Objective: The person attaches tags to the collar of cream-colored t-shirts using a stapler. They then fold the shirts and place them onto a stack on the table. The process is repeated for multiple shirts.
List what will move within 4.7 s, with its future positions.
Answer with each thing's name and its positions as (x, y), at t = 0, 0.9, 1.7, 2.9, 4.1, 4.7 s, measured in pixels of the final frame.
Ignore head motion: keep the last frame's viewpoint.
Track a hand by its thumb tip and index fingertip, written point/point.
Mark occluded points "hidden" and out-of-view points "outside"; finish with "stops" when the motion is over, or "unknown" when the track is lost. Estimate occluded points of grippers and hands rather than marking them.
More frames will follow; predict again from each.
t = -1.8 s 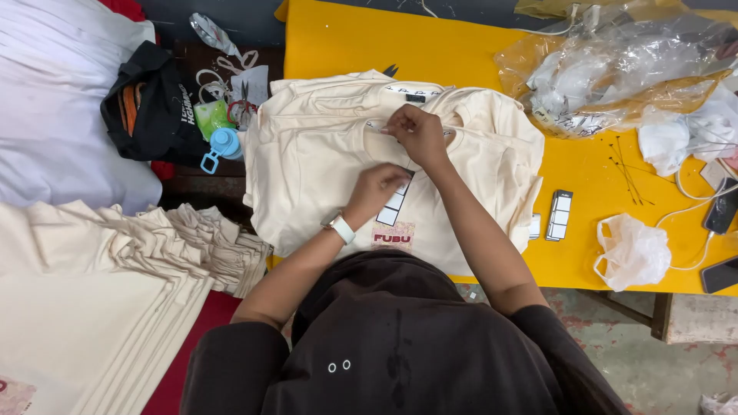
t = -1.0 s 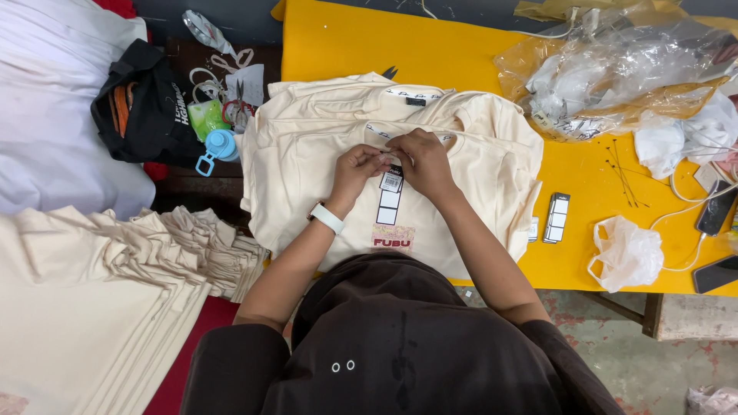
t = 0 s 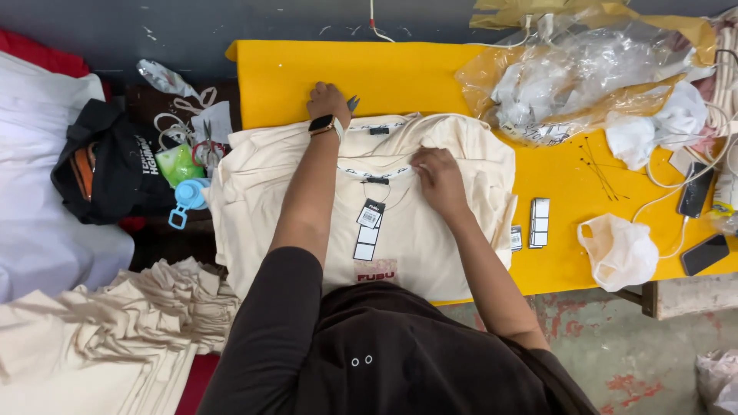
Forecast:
black thread snips: (349, 106) (400, 160) (413, 161) (416, 163) (415, 179) (416, 182)
left hand: (348, 105)/(332, 91) (411, 175)/(402, 161) (418, 174)/(414, 167) (420, 176)/(414, 169) (421, 185)/(414, 175) (419, 188)/(414, 179)

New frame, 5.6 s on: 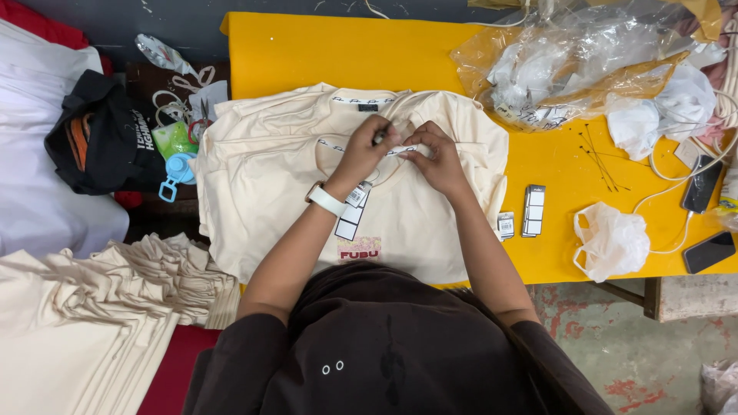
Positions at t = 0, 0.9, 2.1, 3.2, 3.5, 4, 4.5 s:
black thread snips: (381, 135) (391, 151) (384, 136) (386, 141) (393, 134) (385, 131) (392, 150)
left hand: (399, 135)/(394, 129) (395, 153)/(392, 153) (397, 146)/(391, 131) (398, 148)/(392, 135) (401, 142)/(400, 135) (398, 139)/(389, 119) (394, 156)/(391, 148)

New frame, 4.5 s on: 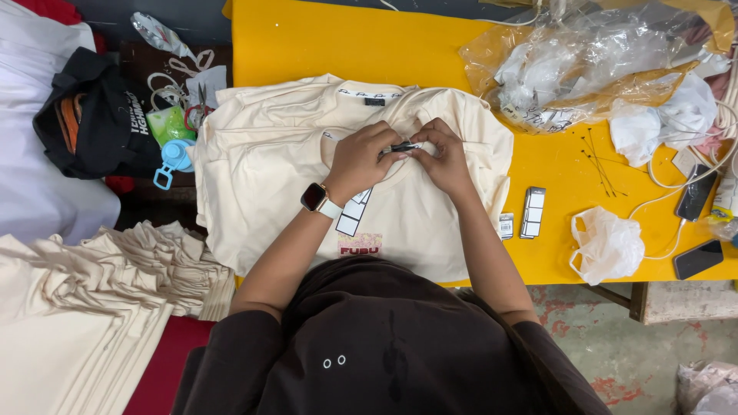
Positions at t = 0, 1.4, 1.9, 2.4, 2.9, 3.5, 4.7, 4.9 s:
black thread snips: (400, 148) (396, 137) (398, 133) (399, 136) (401, 123) (399, 130) (405, 145) (407, 144)
left hand: (402, 154)/(399, 145) (396, 143)/(400, 127) (396, 137)/(401, 127) (404, 138)/(402, 132) (392, 137)/(399, 122) (406, 137)/(398, 123) (408, 151)/(405, 143) (408, 150)/(407, 145)
right hand: (405, 149)/(412, 141) (425, 142)/(424, 125) (413, 149)/(414, 133) (413, 148)/(414, 143) stops

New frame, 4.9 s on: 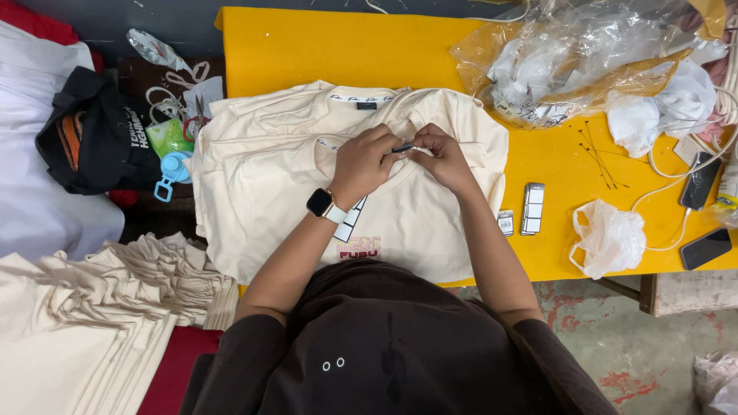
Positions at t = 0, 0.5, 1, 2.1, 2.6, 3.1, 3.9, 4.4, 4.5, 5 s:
cream FUBU t-shirt: (356, 211) (358, 209) (359, 224) (360, 241) (365, 287) outside outside outside outside outside
black and white hang tag set: (348, 220) (348, 220) (348, 220) (348, 220) (346, 245) hidden hidden hidden hidden hidden
black thread snips: (400, 148) (354, 96) (308, 46) hidden (319, 75) stops
left hand: (401, 153)/(399, 148) (362, 99)/(356, 87) (301, 54)/(311, 35) (257, 279)/(249, 275) (211, 332)/(193, 337) outside outside outside outside outside
right hand: (408, 155)/(405, 151) (409, 155)/(408, 144) (421, 147)/(429, 129) (483, 275)/(484, 275) (534, 248)/(535, 253) (518, 280)/(515, 256) (349, 251)/(329, 240) (311, 306)/(293, 301) (298, 304)/(280, 308) (351, 297)/(349, 291)

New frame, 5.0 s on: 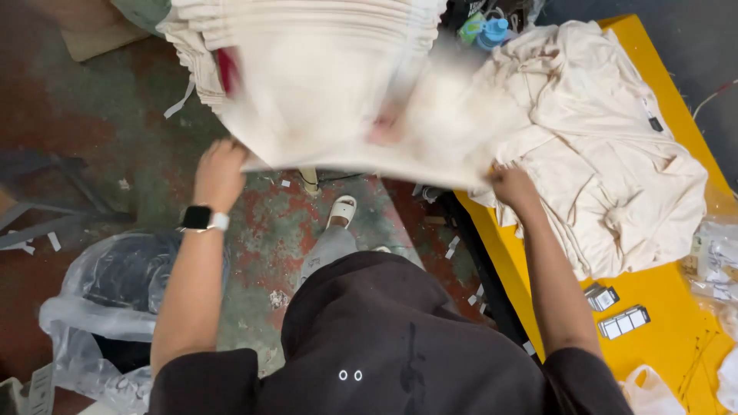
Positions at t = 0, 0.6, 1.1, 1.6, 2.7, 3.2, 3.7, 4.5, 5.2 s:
cream FUBU t-shirt: (352, 121) (329, 142) outside outside outside stops
cream FUBU t-shirt: (600, 144) (600, 144) (600, 144) (600, 144) (600, 144) (582, 155) (602, 135) (614, 131) outside
left hand: (237, 168)/(243, 159) (65, 110)/(94, 96) outside outside (466, 77)/(472, 74) (579, 81)/(587, 61) outside/(602, 6) (578, 11)/(573, 9) outside
right hand: (495, 179)/(490, 180) (555, 115)/(554, 99) outside (424, 3)/outside (526, 204)/(539, 189) (601, 231)/(626, 204) (718, 209)/(692, 204) (605, 241)/(613, 232) outside

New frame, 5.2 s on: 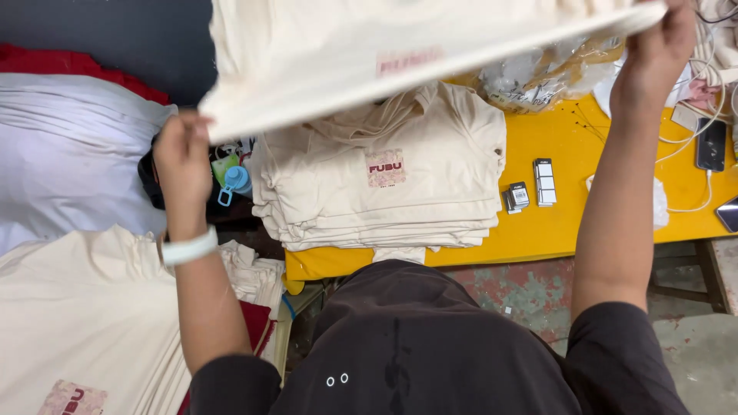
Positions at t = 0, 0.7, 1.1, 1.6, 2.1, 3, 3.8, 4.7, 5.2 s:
cream FUBU t-shirt: (409, 52) (379, 187) stops
small black barcode tag: hidden (517, 203) (516, 200) (517, 200) (525, 195) (500, 206) (498, 206) (496, 189) (510, 185)
long white tag with black borders: (544, 182) (544, 182) (544, 182) (544, 182) (544, 182) (545, 184) (544, 187) (498, 212) (506, 209)
left hand: (198, 130)/(207, 124) (331, 182)/(323, 167) (420, 186)/(426, 175) (504, 201)/(505, 201) (511, 196)/(509, 197) (504, 202)/(499, 203) (503, 202)/(498, 202) (501, 192)/(503, 175) (511, 189)/(509, 175)
right hand: (636, 7)/(647, 5) (528, 176)/(534, 163) (518, 194)/(518, 184) (518, 187)/(521, 183) (530, 184)/(530, 176) (547, 171)/(556, 161) (557, 172)/(561, 161) (613, 137)/(617, 132) (648, 131)/(644, 133)

